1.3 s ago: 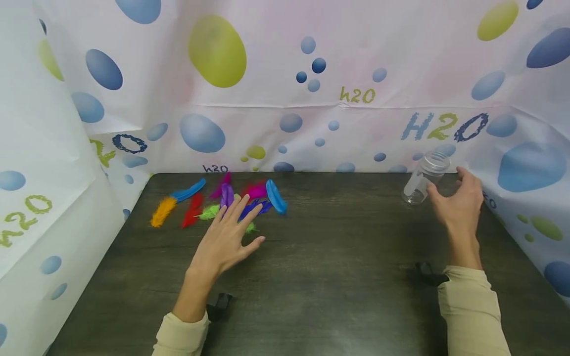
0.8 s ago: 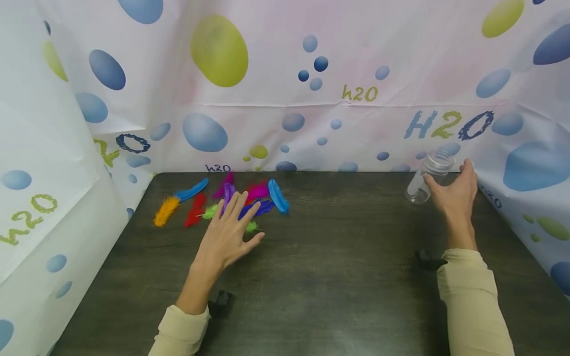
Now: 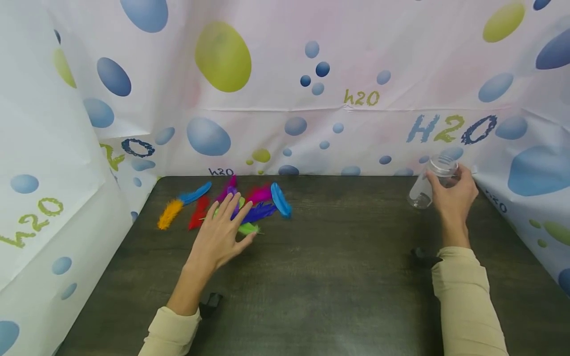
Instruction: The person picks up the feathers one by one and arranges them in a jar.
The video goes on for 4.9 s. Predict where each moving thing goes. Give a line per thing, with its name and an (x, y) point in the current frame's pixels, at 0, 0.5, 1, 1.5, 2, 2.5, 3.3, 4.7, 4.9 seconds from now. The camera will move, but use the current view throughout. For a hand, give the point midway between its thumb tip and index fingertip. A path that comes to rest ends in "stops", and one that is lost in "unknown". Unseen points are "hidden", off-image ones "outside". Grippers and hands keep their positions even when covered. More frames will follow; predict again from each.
clear plastic jar: (432, 181) (428, 185) (428, 187) (425, 190) (422, 193) (418, 194) (410, 196) (407, 200) (406, 200)
right hand: (445, 166) (442, 170) (441, 173) (438, 177) (434, 180) (431, 182) (420, 183) (418, 187) (417, 187)

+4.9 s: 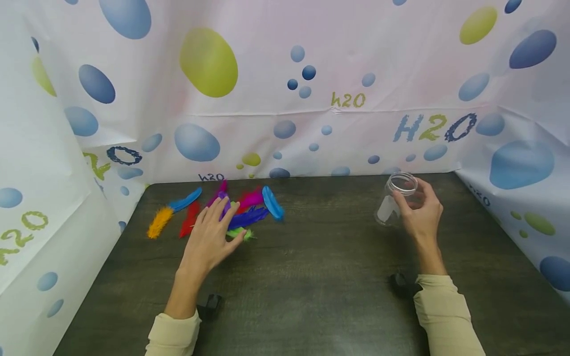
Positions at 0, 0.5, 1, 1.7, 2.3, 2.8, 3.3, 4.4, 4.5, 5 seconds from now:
clear plastic jar: (395, 199) (391, 200) (386, 201) (379, 202) (371, 203) (364, 204) (360, 206) (350, 209) (348, 209) (342, 212)
right hand: (405, 185) (401, 186) (394, 187) (387, 188) (377, 191) (370, 192) (365, 193) (354, 195) (352, 196) (347, 199)

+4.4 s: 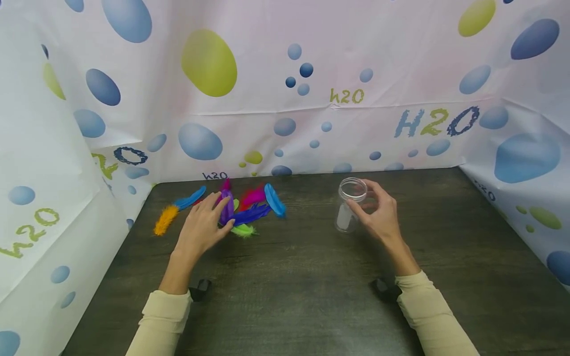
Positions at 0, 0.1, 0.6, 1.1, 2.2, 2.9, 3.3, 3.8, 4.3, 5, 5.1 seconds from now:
clear plastic jar: (349, 205) (347, 205) (342, 208) (341, 209) (337, 211) (332, 215) (330, 216) (331, 218) stops
left hand: (230, 211) (230, 211) (229, 210) (230, 206) (233, 199) (237, 197) (236, 197) (234, 197) (235, 200) (234, 207) (233, 207)
right hand: (353, 191) (352, 192) (346, 195) (344, 198) (340, 199) (334, 204) (332, 205) (332, 206) (332, 205) (329, 209) (329, 209)

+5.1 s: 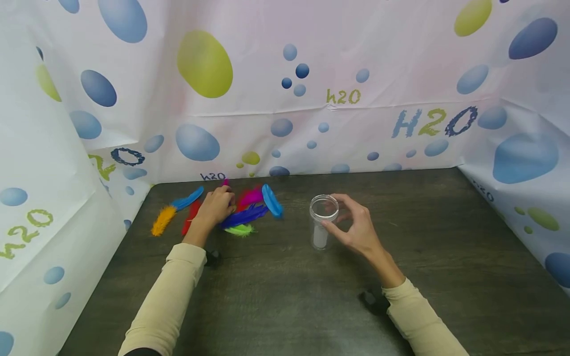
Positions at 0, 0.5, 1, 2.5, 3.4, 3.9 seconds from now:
lime green feather: (232, 207) (231, 209) (230, 208) (223, 185) (258, 177) (280, 173)
left hand: (230, 208) (227, 206) (225, 203) (210, 162) (237, 151) (254, 149)

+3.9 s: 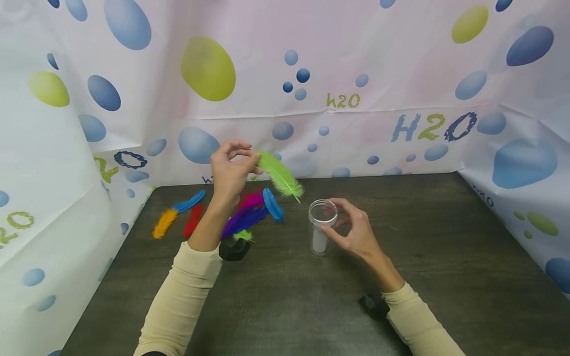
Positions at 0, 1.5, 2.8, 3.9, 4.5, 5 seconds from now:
lime green feather: (281, 176) (310, 188) (319, 209) (319, 216) stops
left hand: (255, 152) (294, 161) (314, 183) (318, 191) (309, 187) (261, 173)

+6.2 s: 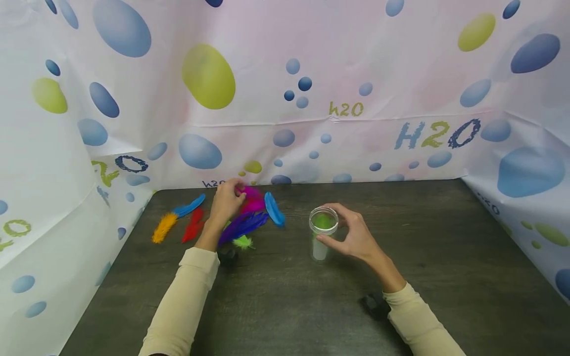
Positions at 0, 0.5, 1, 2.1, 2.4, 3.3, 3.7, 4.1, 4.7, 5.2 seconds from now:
magenta feather: (251, 194) (251, 194) (251, 194) (254, 197) (254, 197) (256, 198) (256, 197) (260, 193) (272, 190) (277, 193)
left hand: (244, 189) (252, 191) (252, 190) (252, 195) (255, 191) (250, 188) (252, 183) (254, 179) (256, 171) (265, 163)

